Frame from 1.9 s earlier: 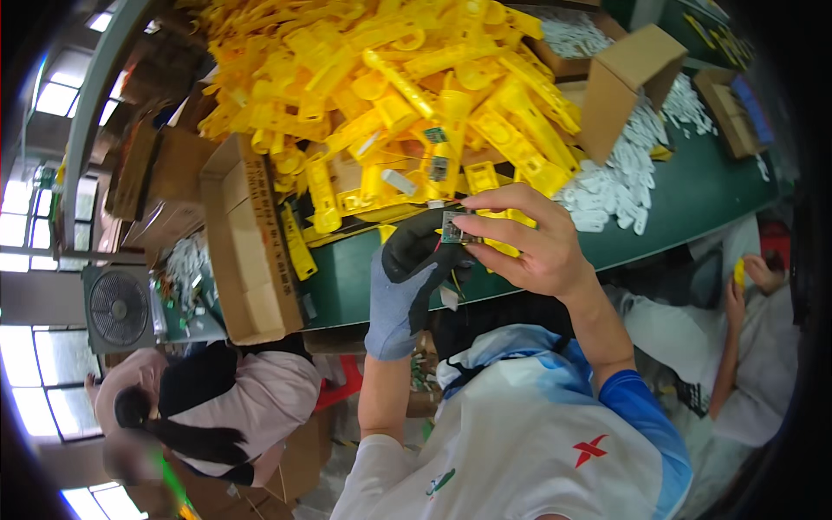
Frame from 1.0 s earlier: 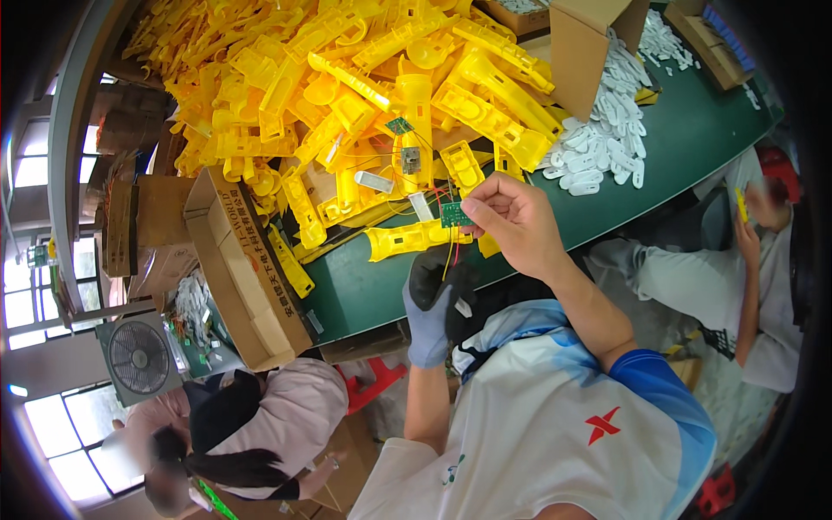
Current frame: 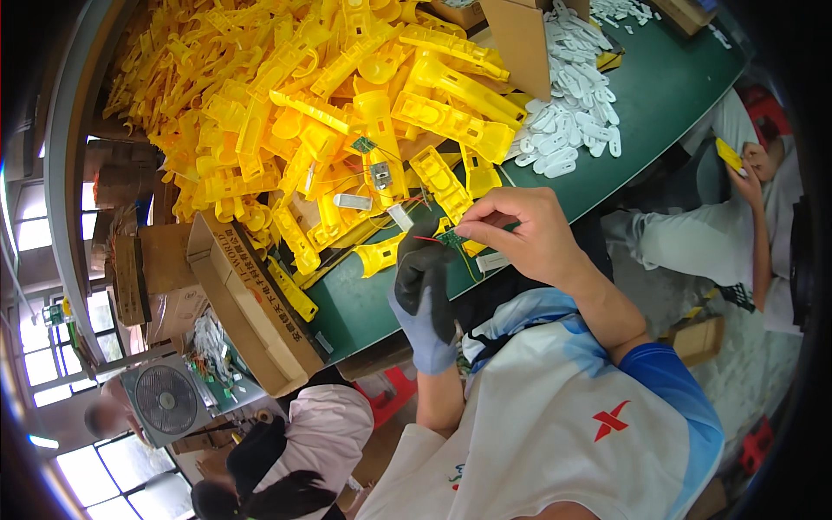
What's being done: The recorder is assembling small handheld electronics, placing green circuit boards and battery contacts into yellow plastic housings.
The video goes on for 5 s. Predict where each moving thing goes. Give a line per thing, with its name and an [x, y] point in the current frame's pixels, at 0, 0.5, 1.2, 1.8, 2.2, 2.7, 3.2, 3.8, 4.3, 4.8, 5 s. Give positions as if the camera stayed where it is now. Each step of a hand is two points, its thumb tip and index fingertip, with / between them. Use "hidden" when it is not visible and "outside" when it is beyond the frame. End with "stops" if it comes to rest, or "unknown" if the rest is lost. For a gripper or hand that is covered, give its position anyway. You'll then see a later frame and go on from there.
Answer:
green circuit board with wired battery: [450, 238] [450, 249] [489, 231] [499, 213] [467, 204] [464, 211] [475, 200] [458, 216] [442, 229] [466, 222] [447, 221]
yellow plastic housing: [454, 125] [454, 125] [465, 127] [425, 185] [472, 223] [470, 226] [485, 221] [471, 239] [457, 248] [478, 244] [463, 247]
white oval plastic piece: hidden hidden hidden hidden hidden hidden hidden hidden [558, 167] [524, 217] [497, 228]
left hand: [436, 259]/[443, 243] [432, 259]/[385, 235] [454, 154]/[468, 108] [416, 149]/[398, 132] [430, 201]/[465, 194] [422, 206]/[451, 194] [465, 223]/[448, 197] [449, 225]/[445, 207] [439, 230]/[444, 218] [457, 220]/[471, 210] [439, 223]/[448, 211]
right hand: [470, 229]/[472, 223] [468, 248]/[460, 236] [511, 230]/[506, 218] [511, 223]/[508, 210] [480, 201]/[477, 193] [478, 208]/[476, 200] [481, 195]/[481, 186] [466, 212]/[477, 210] [575, 177]/[577, 161] [537, 222]/[534, 215] [506, 242]/[500, 234]

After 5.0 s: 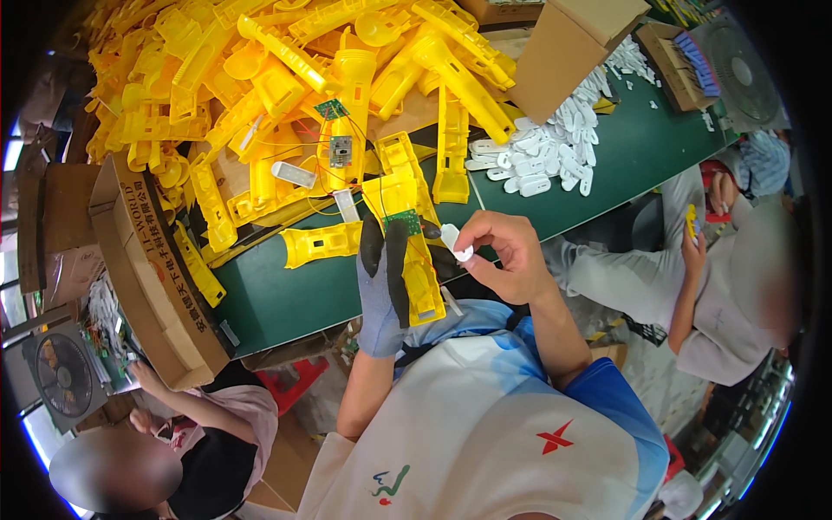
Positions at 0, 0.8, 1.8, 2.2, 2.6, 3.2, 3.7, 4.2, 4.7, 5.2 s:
green circuit board with wired battery: [403, 222] [420, 230] [421, 230] [418, 230] [421, 226] [419, 222] [421, 231] [437, 217] [460, 216] [513, 224]
yellow plastic housing: [412, 253] [425, 248] [425, 257] [424, 255] [427, 252] [427, 247] [428, 250] [441, 241] [463, 237] [515, 227]
white oval plastic piece: [456, 242] [456, 237] [452, 239] [461, 243] [459, 241] [444, 224] [435, 228] [447, 216] [473, 214] [531, 227]
left hand: [395, 224]/[403, 210] [420, 236]/[399, 212] [420, 232]/[425, 220] [412, 231]/[409, 211] [416, 233]/[417, 210] [415, 233]/[411, 205] [415, 240]/[408, 210] [424, 232]/[423, 207] [446, 231]/[445, 205] [511, 237]/[490, 191]
right hand: [462, 258]/[459, 249] [441, 242]/[446, 235] [446, 240]/[450, 232] [448, 249]/[451, 241] [442, 241]/[452, 243] [424, 245]/[432, 213] [428, 250]/[427, 207] [452, 234]/[448, 203] [473, 234]/[468, 206] [530, 268]/[521, 211]

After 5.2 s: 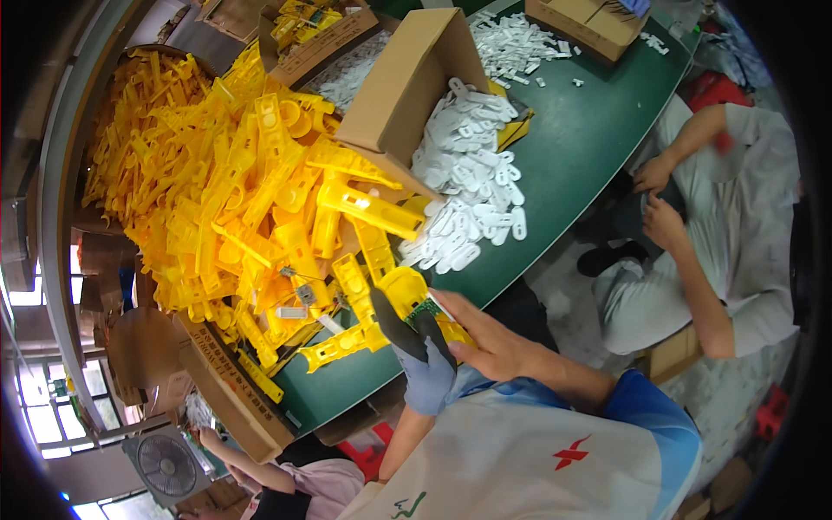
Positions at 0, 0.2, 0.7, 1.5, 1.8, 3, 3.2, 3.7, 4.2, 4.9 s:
green circuit board with wired battery: [426, 311] [479, 281] [559, 104] hidden hidden hidden hidden hidden hidden hidden
yellow plastic housing: [429, 312] [478, 277] [566, 114] hidden hidden hidden hidden hidden hidden hidden
white oval plastic piece: [442, 307] [496, 267] hidden hidden hidden hidden hidden hidden hidden hidden
green circuit board with wired battery: [306, 294] [306, 294] [306, 294] [253, 334] [282, 357] [460, 360] [459, 363] [417, 370] [412, 366] [354, 367]
yellow plastic housing: [338, 347] [338, 347] [338, 347] [338, 347] [338, 347] [338, 347] [338, 347] [342, 342] [340, 372] [358, 360]
left hand: [432, 319]/[399, 292] [469, 323]/[417, 285] [334, 331]/[300, 324] [256, 337]/[252, 328] [293, 353]/[284, 333] [450, 371]/[444, 360] [448, 374]/[436, 366] [343, 352]/[300, 351] [343, 384]/[313, 367] [339, 368]/[338, 343]
right hand: [449, 342]/[430, 297] [498, 308]/[493, 270] [580, 131]/[593, 119] [325, 348]/[296, 335] [284, 373]/[257, 365] [468, 363]/[462, 353] [465, 358]/[461, 352] [433, 368]/[427, 360] [421, 364]/[418, 357] [363, 370]/[359, 363]

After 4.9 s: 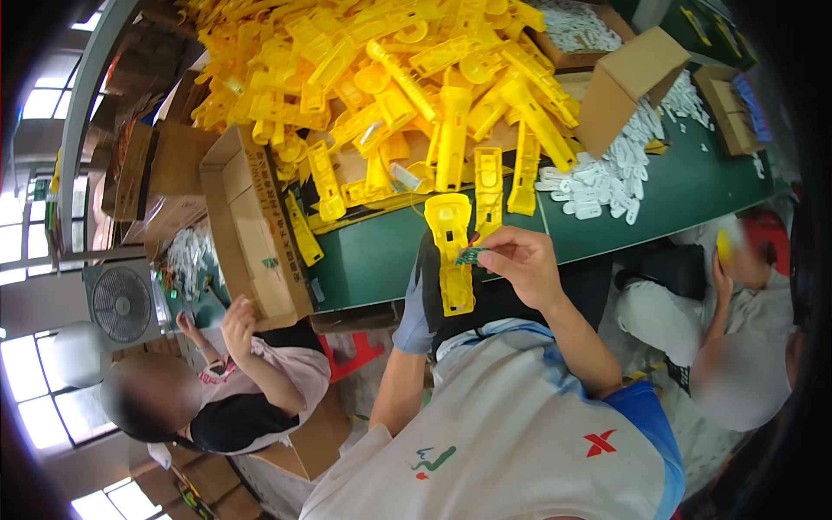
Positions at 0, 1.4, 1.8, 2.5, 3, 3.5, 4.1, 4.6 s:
green circuit board with wired battery: [471, 256] [486, 248] [488, 254] [498, 246] [494, 244] [508, 247] [509, 249] [516, 248]
yellow plastic housing: [452, 253] [488, 268] [489, 273] [500, 263] [495, 262] [508, 263] [510, 263] [516, 260]
white oval plastic piece: hidden hidden hidden [586, 214] [571, 246] [532, 252] [543, 250] [551, 266]
left hand: [439, 252]/[441, 227] [474, 259]/[483, 247] [482, 267]/[476, 248] [489, 242]/[501, 240] [486, 241]/[500, 242] [500, 250]/[502, 245] [506, 256]/[499, 238] [512, 260]/[496, 236]
right hand: [480, 263]/[476, 254] [503, 254]/[502, 253] [502, 262]/[504, 263] [587, 216]/[593, 209] [571, 250]/[574, 243] [523, 255]/[525, 251] [531, 247]/[535, 247] [532, 262]/[534, 276]

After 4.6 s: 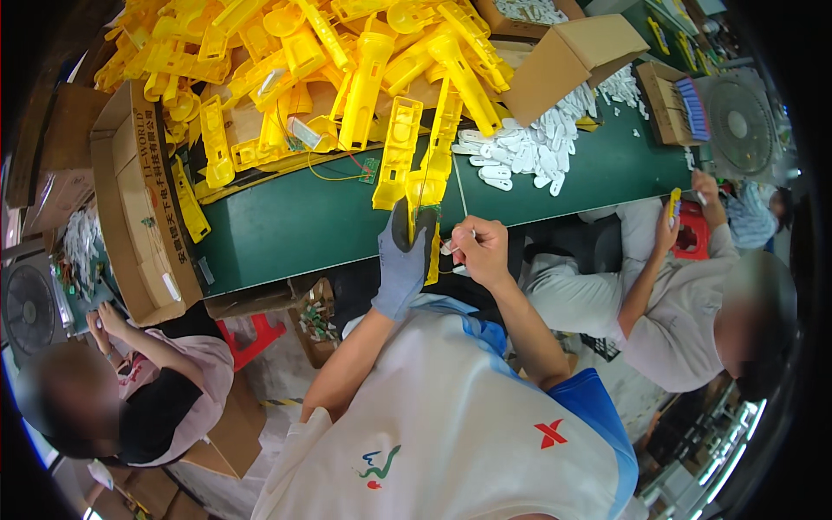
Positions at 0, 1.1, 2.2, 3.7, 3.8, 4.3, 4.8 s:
green circuit board with wired battery: [429, 214] [420, 212] [431, 214] [606, 149] [609, 150] [621, 155] [621, 155]
yellow plastic housing: [429, 227] [425, 225] [426, 227] [606, 152] [607, 152] [621, 170] [621, 170]
white oval plastic piece: [471, 234] [441, 208] [442, 213] hidden hidden hidden hidden
green circuit board with wired battery: [368, 170] [368, 170] [368, 170] [368, 170] [368, 170] [342, 217] [391, 222]
left hand: [424, 227]/[406, 201] [423, 215]/[408, 193] [428, 223]/[426, 205] [345, 201]/[337, 171] [342, 188]/[337, 164] [312, 230]/[307, 221] [393, 278]/[383, 255]
right hand: [449, 229]/[451, 244] [441, 223]/[440, 199] [440, 230]/[440, 201] [602, 161]/[622, 148] [607, 159]/[626, 148] [437, 243]/[432, 210] [404, 238]/[393, 219]

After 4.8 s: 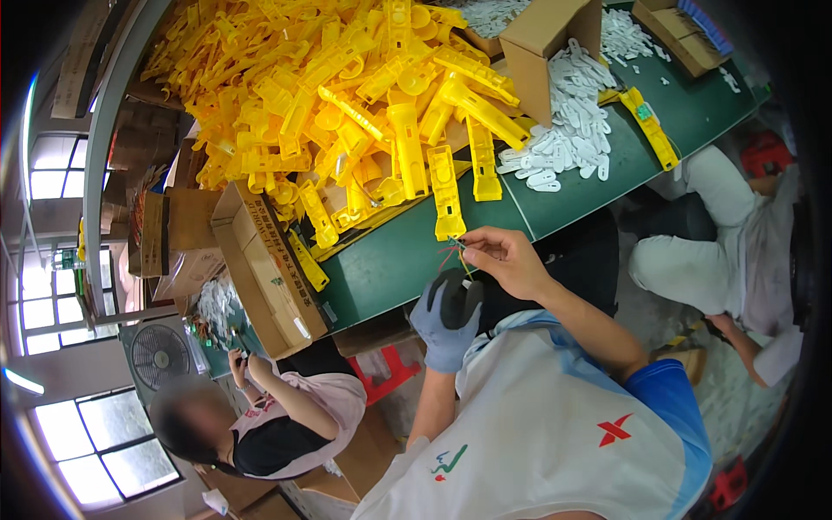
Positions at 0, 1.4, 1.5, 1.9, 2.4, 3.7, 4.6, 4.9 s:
green circuit board with wired battery: [459, 246] [430, 232] [442, 231] [465, 285] [447, 281] [494, 268] [454, 285] [451, 241]
yellow plastic housing: [445, 192] [445, 192] [445, 192] [445, 192] [445, 192] [445, 192] [421, 269] [476, 247]
left hand: [468, 291]/[452, 273] [424, 254]/[420, 235] [431, 257]/[430, 235] [446, 296]/[446, 277] [451, 267]/[447, 254] [476, 281]/[474, 262] [374, 252]/[395, 235] [446, 224]/[464, 218]
right hand: [467, 256]/[459, 243] [473, 322]/[468, 308] [473, 332]/[471, 324] [519, 161]/[514, 195] [472, 276]/[458, 252] [504, 273]/[500, 266] [493, 271]/[489, 263] [481, 235]/[480, 230]

